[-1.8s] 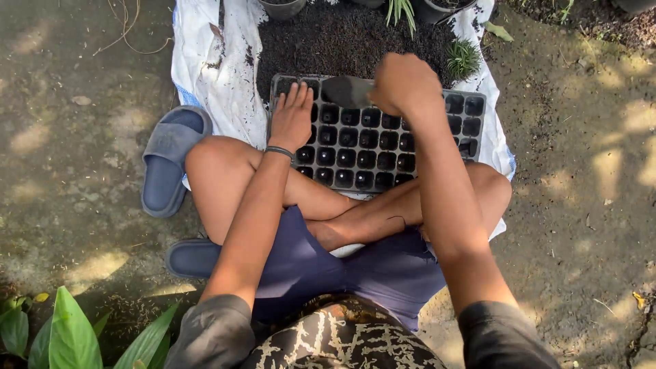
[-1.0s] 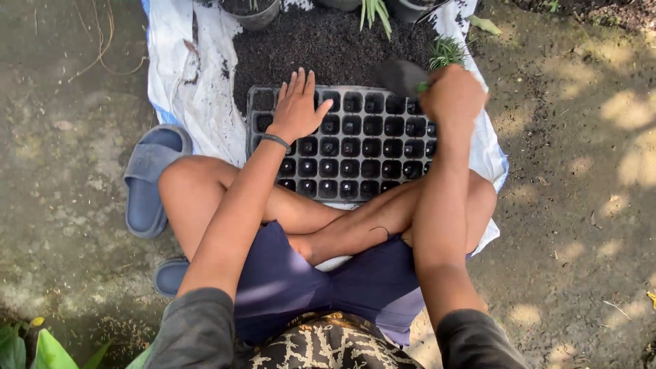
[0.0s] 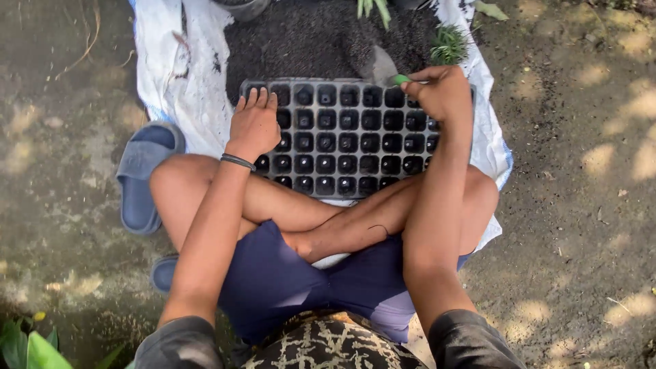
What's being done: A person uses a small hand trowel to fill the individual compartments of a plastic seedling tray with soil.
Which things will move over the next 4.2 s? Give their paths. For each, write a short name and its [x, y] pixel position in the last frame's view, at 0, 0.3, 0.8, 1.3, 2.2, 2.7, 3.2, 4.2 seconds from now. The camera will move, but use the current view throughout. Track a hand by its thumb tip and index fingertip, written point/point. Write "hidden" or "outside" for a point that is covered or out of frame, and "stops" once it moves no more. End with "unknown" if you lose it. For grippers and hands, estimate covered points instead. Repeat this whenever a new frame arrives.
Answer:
small hand trowel with green handle: [390, 74] [362, 96] [331, 105] [331, 103] [359, 104] [354, 108] [356, 106] [353, 73]
left hand: [270, 121]/[269, 95] [281, 129]/[285, 96] [307, 125]/[318, 94] [307, 123]/[313, 100] [301, 127]/[312, 101] [313, 131]/[313, 99] [314, 134]/[302, 109] [330, 106]/[312, 68]
right hand: [406, 87]/[410, 79] [389, 107]/[391, 98] [345, 97]/[357, 93] [349, 96]/[352, 89] [377, 124]/[385, 113] [372, 126]/[378, 116] [375, 120]/[380, 119] [374, 87]/[376, 77]

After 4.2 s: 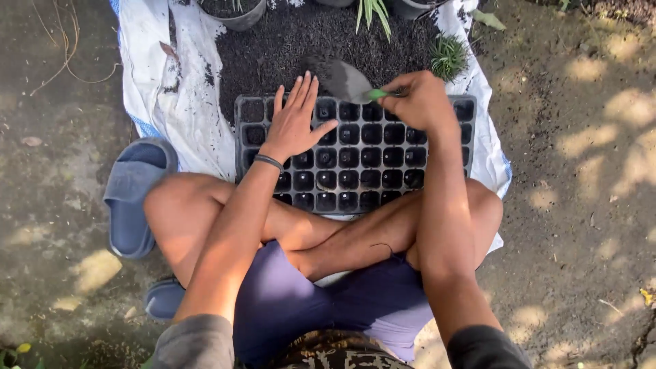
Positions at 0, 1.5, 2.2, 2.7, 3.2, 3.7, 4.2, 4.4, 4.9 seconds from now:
small hand trowel with green handle: [360, 88] [346, 121] [387, 108] [385, 105] [434, 91] [370, 94] [377, 103] [367, 102] [356, 97]
left hand: [334, 121]/[315, 80] [297, 142]/[310, 112] [303, 139]/[308, 107] [301, 138]/[306, 112] [310, 134]/[315, 109] [312, 131]/[295, 100] [312, 120]/[301, 104] [313, 118]/[302, 104] [304, 111]/[296, 101]
right hand: [382, 103]/[383, 92] [374, 127]/[370, 127] [411, 124]/[408, 113] [407, 121]/[406, 109] [459, 116]/[458, 101] [384, 117]/[397, 97] [401, 121]/[396, 112] [389, 119]/[385, 110] [374, 113]/[373, 102]

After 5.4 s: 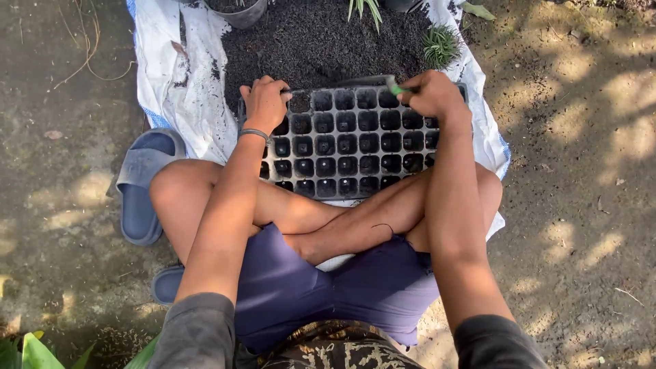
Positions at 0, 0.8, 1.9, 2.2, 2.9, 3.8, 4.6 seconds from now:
small hand trowel with green handle: [381, 82] [422, 34] [386, 53] [381, 55] [385, 72] [351, 102] [376, 101]
left hand: [286, 88]/[280, 91] [292, 80]/[289, 72] [345, 46]/[328, 17] [371, 51]/[362, 27] [309, 118]/[299, 89] [315, 112]/[329, 86] [310, 124]/[329, 93]
right hand: [401, 96]/[398, 90] [427, 59]/[434, 56] [395, 71]/[393, 66] [384, 72]/[391, 67] [408, 86]/[410, 70] [390, 92]/[388, 93] [407, 112]/[402, 101]

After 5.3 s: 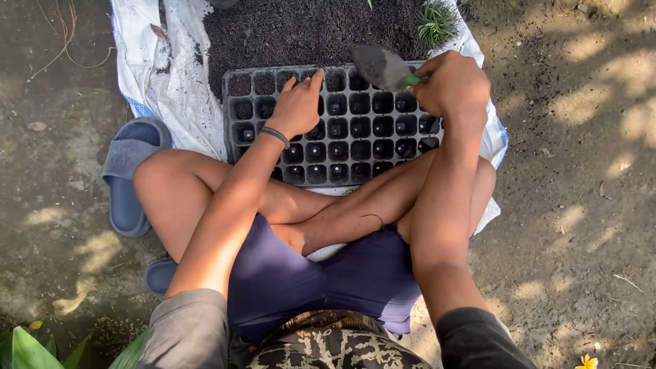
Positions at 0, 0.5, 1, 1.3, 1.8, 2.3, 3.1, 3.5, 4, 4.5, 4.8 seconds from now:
small hand trowel with green handle: [396, 74] [366, 60] [390, 65] [377, 96] [378, 104] [385, 93] [377, 60] [368, 66] [407, 91] [398, 103] [406, 102]
left hand: [308, 105]/[318, 71] [351, 57]/[334, 32] [318, 108]/[312, 77] [356, 128]/[356, 86] [351, 114]/[343, 78] [350, 112]/[332, 80] [346, 74]/[322, 52] [348, 74]/[332, 43] [357, 128]/[346, 84] [380, 108]/[364, 76] [371, 129]/[348, 91]
right hand: [421, 92]/[421, 75] [378, 78]/[377, 66] [410, 85]/[410, 66] [406, 109]/[401, 95] [410, 118]/[399, 105] [417, 109]/[411, 92] [406, 77]/[397, 63] [387, 80]/[386, 68] [435, 109]/[435, 89] [427, 117]/[420, 100] [434, 119]/[429, 102]

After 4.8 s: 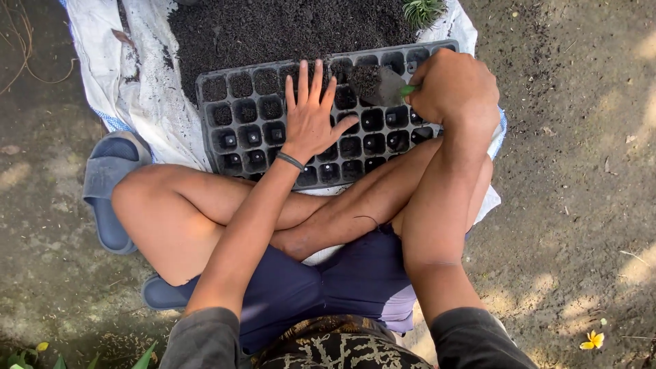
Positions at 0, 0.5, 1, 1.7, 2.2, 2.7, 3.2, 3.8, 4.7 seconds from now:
small hand trowel with green handle: [392, 87] [382, 87] [382, 90] [396, 83] [404, 31] [382, 16] [352, 23] [337, 31] [354, 44]
left hand: [358, 117]/[332, 77] [365, 114]/[364, 77] [362, 115]/[365, 83] [331, 84]/[301, 53] [235, 31]/[190, 28] [217, 24]/[185, 38] [256, 23]/[211, 11] [320, 14]/outside [275, 99]/[265, 72]
right hand: [422, 104]/[416, 85] [416, 97]/[415, 88] [411, 105]/[407, 91] [426, 103]/[429, 79] [428, 47]/[430, 37] [395, 29]/[403, 34] [365, 49]/[369, 40] [351, 42]/[347, 46] [377, 63]/[378, 41]

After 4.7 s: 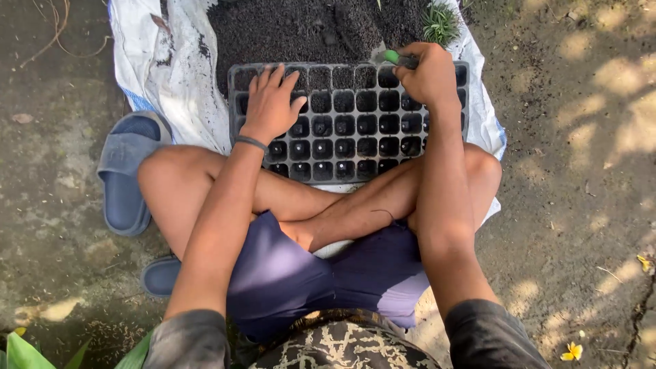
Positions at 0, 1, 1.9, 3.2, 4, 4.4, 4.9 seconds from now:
small hand trowel with green handle: [381, 53] [419, 76] [421, 97] [432, 71] [415, 52] [394, 39] [375, 43]
left hand: [300, 99]/[294, 73] [349, 125]/[345, 86] [393, 111]/[377, 76] [409, 110]/[383, 74] [389, 90]/[361, 56] [329, 51]/[281, 26] [324, 53]/[303, 10]
right hand: [401, 71]/[403, 52] [446, 97]/[445, 77] [454, 115]/[448, 95] [466, 87]/[465, 84] [438, 73]/[444, 60] [403, 56]/[408, 55] [389, 64]/[390, 52]

